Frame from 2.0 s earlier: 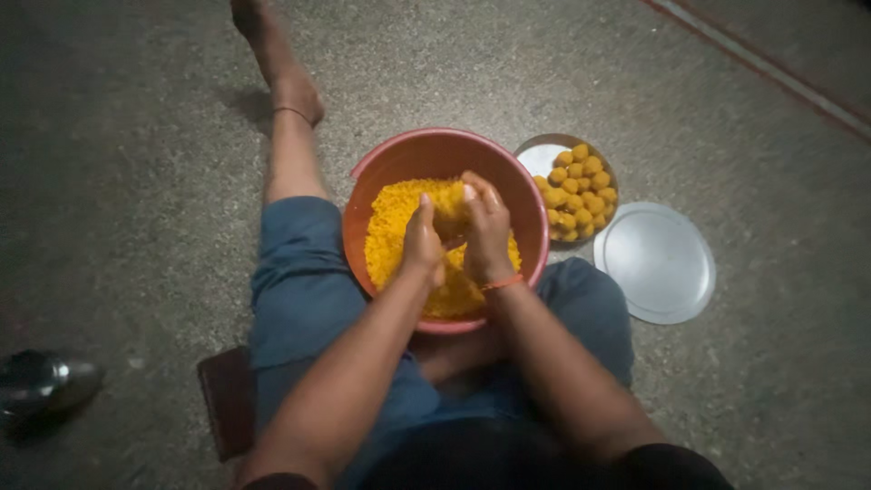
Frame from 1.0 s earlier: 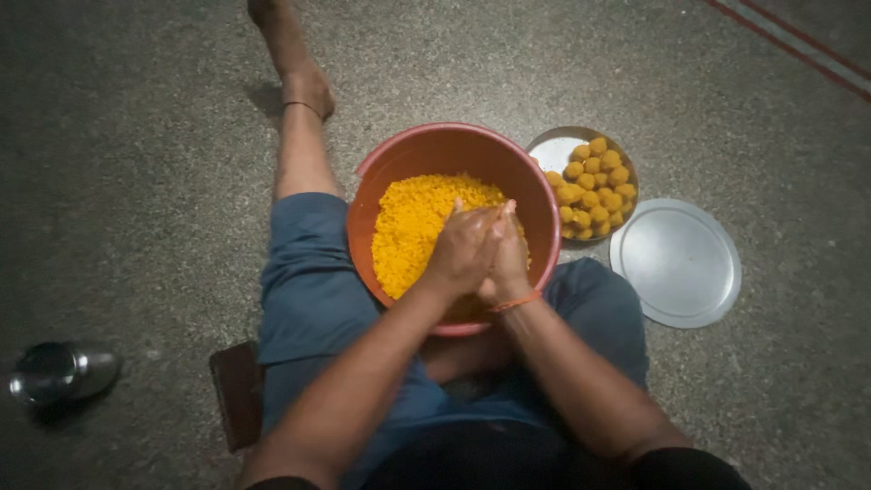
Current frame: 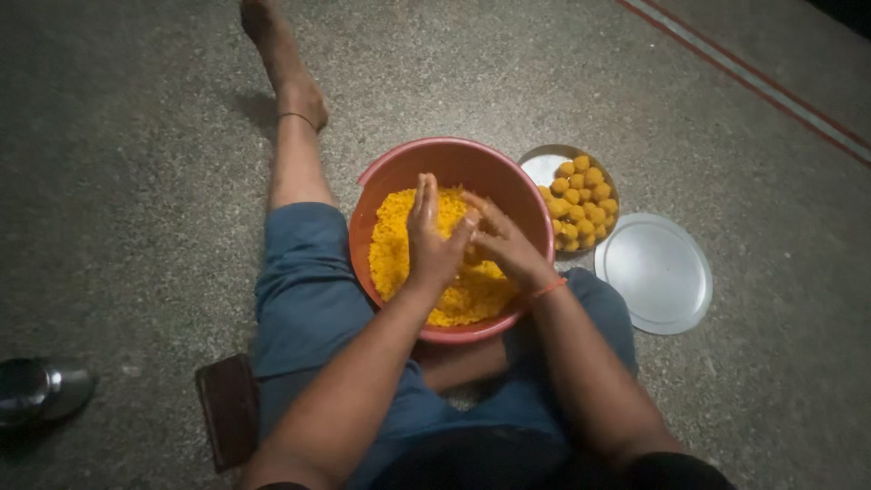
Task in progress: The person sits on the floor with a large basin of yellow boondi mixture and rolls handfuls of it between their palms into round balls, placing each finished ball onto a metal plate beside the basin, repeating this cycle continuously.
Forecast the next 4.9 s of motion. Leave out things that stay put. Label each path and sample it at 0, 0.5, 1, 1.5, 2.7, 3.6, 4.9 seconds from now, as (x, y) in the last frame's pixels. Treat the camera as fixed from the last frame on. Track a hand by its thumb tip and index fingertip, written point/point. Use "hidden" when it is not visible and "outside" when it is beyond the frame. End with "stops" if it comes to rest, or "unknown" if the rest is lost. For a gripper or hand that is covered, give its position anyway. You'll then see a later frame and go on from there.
yellow boondi ball: (470, 240) (473, 235) (476, 231) hidden (481, 226) (458, 241) hidden
left hand: (474, 215)/(430, 174) (492, 237)/(478, 196) (492, 227)/(457, 174) (478, 229)/(461, 186) (443, 206)/(438, 235) (436, 208)/(433, 202) (422, 190)/(416, 224)
right hand: (474, 235)/(466, 202) (495, 213)/(465, 206) (511, 197)/(471, 209) (489, 208)/(461, 232) (480, 226)/(474, 217) (439, 254)/(444, 223) (485, 197)/(483, 231)

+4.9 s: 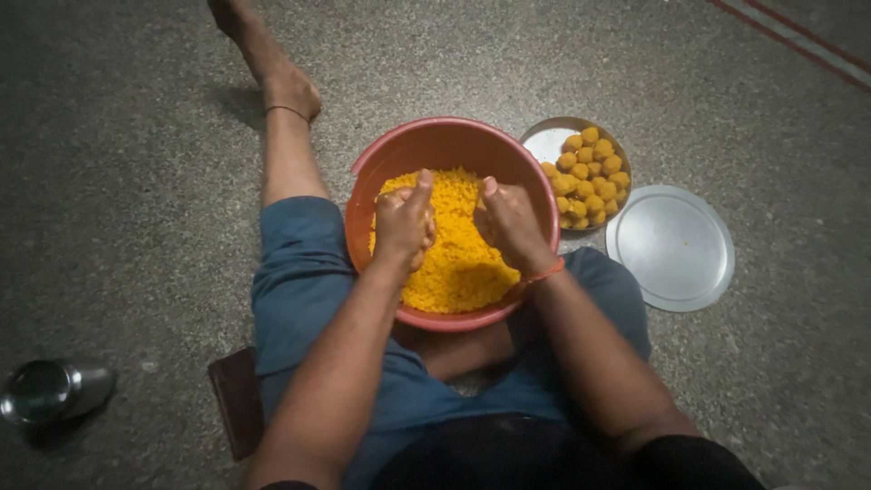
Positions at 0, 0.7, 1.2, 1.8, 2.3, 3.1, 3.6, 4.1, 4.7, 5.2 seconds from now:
yellow boondi ball: hidden hidden (475, 223) hidden hidden hidden (479, 213) (489, 203) (477, 201) (482, 193)
left hand: (423, 174)/(419, 210) (449, 194)/(448, 220) (406, 172)/(408, 211) (414, 176)/(420, 216) (429, 182)/(427, 217) (425, 184)/(424, 217) (444, 196)/(454, 196) (436, 192)/(432, 213) (421, 192)/(433, 188) (432, 186)/(423, 220)
right hand: (487, 178)/(487, 213) (508, 171)/(505, 204) (466, 237)/(461, 229) (500, 172)/(493, 215) (513, 162)/(505, 199) (483, 178)/(487, 212) (459, 218)/(469, 213) (464, 201)/(466, 190) (480, 196)/(476, 183) (481, 180)/(482, 215)

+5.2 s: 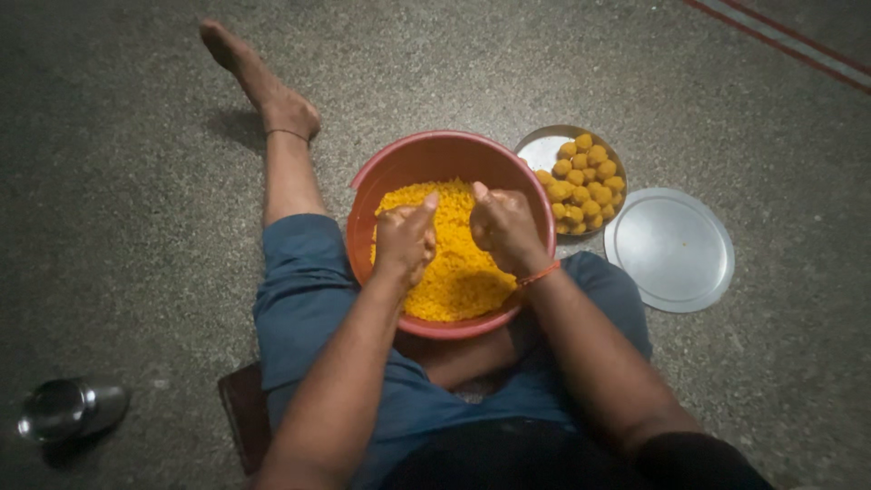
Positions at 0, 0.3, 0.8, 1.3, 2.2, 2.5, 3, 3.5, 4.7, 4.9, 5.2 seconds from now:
yellow boondi ball: (480, 203) (483, 198) (477, 217) (474, 215) (468, 211) (471, 220) (588, 113) (593, 147) stops
yellow boondi ball: (425, 222) (428, 220) (417, 238) (410, 232) (398, 222) (456, 217) (583, 118) (587, 151) stops
left hand: (432, 197)/(424, 231) (420, 198)/(424, 187) (413, 194)/(420, 218) (428, 201)/(425, 231) (385, 204)/(393, 201) (380, 229)/(407, 202) (388, 213)/(391, 211) (403, 216)/(407, 216) (400, 181)/(401, 190) stops
right hand: (479, 190)/(482, 224) (497, 179)/(487, 178) (484, 193)/(468, 203) (479, 187)/(479, 219) (466, 193)/(458, 199) (426, 224)/(437, 207) (577, 121)/(576, 114) (585, 158)/(597, 130) (454, 262)/(456, 237) (472, 279)/(473, 248) (465, 273)/(458, 254)

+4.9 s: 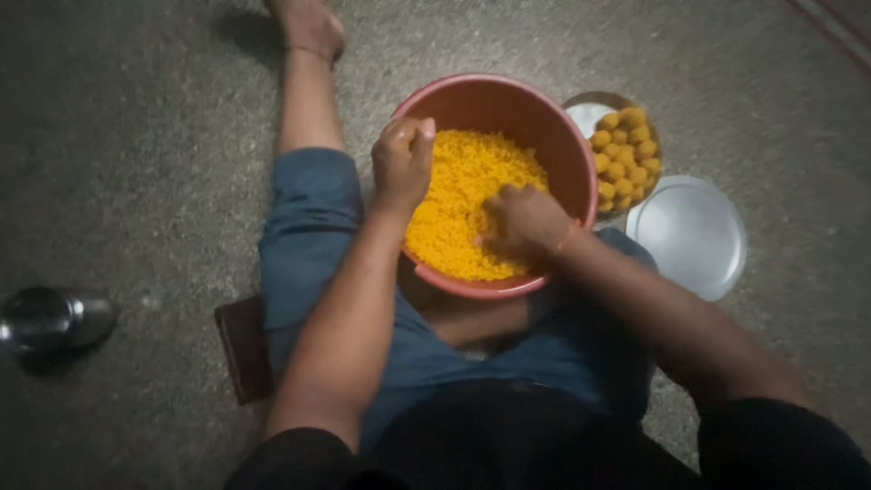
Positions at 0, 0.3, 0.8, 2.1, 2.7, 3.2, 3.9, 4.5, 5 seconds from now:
yellow boondi ball: hidden hidden (473, 183) hidden (479, 179) (481, 170) (486, 157) (479, 175) (475, 188)
left hand: (430, 122)/(424, 134) (434, 126)/(428, 138) (454, 150)/(466, 155) (495, 171)/(473, 120) (455, 152)/(438, 129) (512, 195)/(511, 160) (488, 175)/(452, 118) (514, 190)/(499, 135) (467, 161)/(469, 169)
right hand: (483, 240)/(487, 208) (476, 233)/(471, 212) (495, 149)/(492, 133) (491, 174)/(477, 179) (498, 168)/(488, 144) (512, 171)/(480, 167) (514, 156)/(501, 135) (520, 158)/(490, 165) (456, 208)/(473, 160)

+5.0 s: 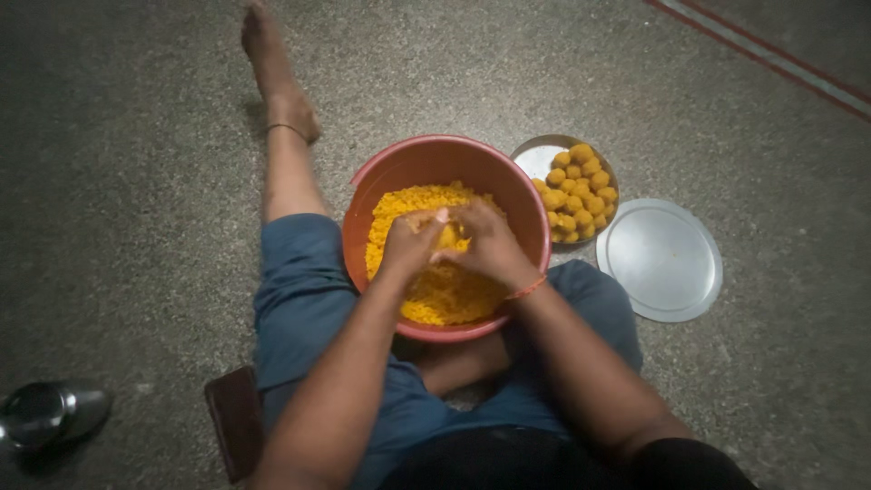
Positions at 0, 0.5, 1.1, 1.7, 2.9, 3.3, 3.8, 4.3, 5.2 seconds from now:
yellow boondi ball: (450, 237) (477, 218) (443, 227) (450, 245) hidden (485, 220) (488, 207) (491, 192) (480, 226)
left hand: (440, 213)/(445, 219) (424, 196)/(426, 231) (429, 206)/(442, 215) (425, 203)/(437, 215) (408, 187)/(408, 221) (404, 193)/(410, 191) (410, 192)/(409, 227) (411, 196)/(414, 189) (412, 199)/(411, 188)
right hand: (434, 258)/(442, 211) (470, 218)/(462, 212) (438, 247)/(446, 211) (440, 254)/(442, 234) (449, 219)/(472, 228) (467, 223)/(474, 220) (497, 184)/(495, 213) (508, 182)/(502, 178) (454, 234)/(461, 223)

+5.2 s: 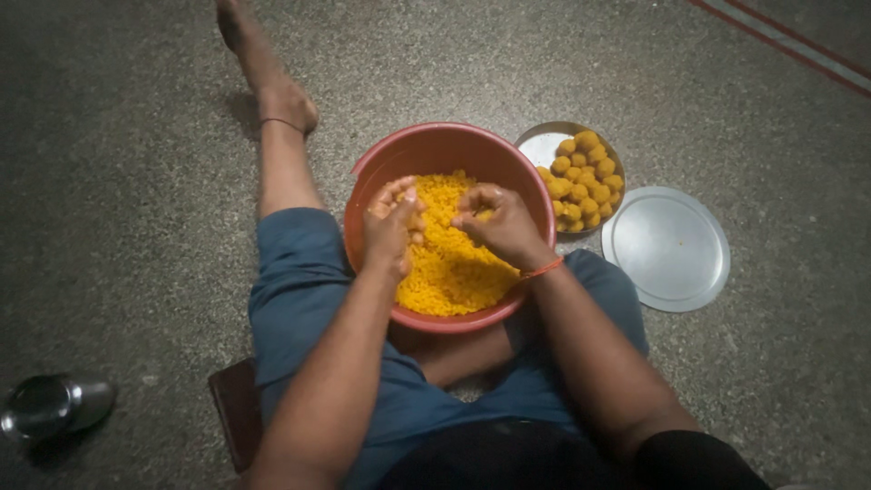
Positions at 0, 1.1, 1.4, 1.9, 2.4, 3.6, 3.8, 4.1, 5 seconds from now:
yellow boondi ball: (483, 215) (468, 222) (474, 213) (486, 195) hidden hidden (485, 222) (495, 196) (470, 259)
yellow boondi ball: (411, 211) (414, 213) (419, 213) (428, 213) hidden hidden hidden (421, 213) (401, 230)
left hand: (414, 189)/(413, 178) (436, 201)/(431, 203) (432, 196)/(425, 228) (419, 194)/(427, 186) (419, 190)/(418, 221) (408, 187)/(407, 216) (420, 195)/(417, 215) (422, 190)/(430, 193) (400, 200)/(409, 205)
right hand: (457, 224)/(464, 213) (459, 228)/(463, 222) (481, 188)/(493, 217) (503, 179)/(492, 178) (492, 176)/(488, 204) (485, 182)/(485, 212) (485, 191)/(477, 216) (505, 166)/(488, 184) (440, 213)/(438, 221)

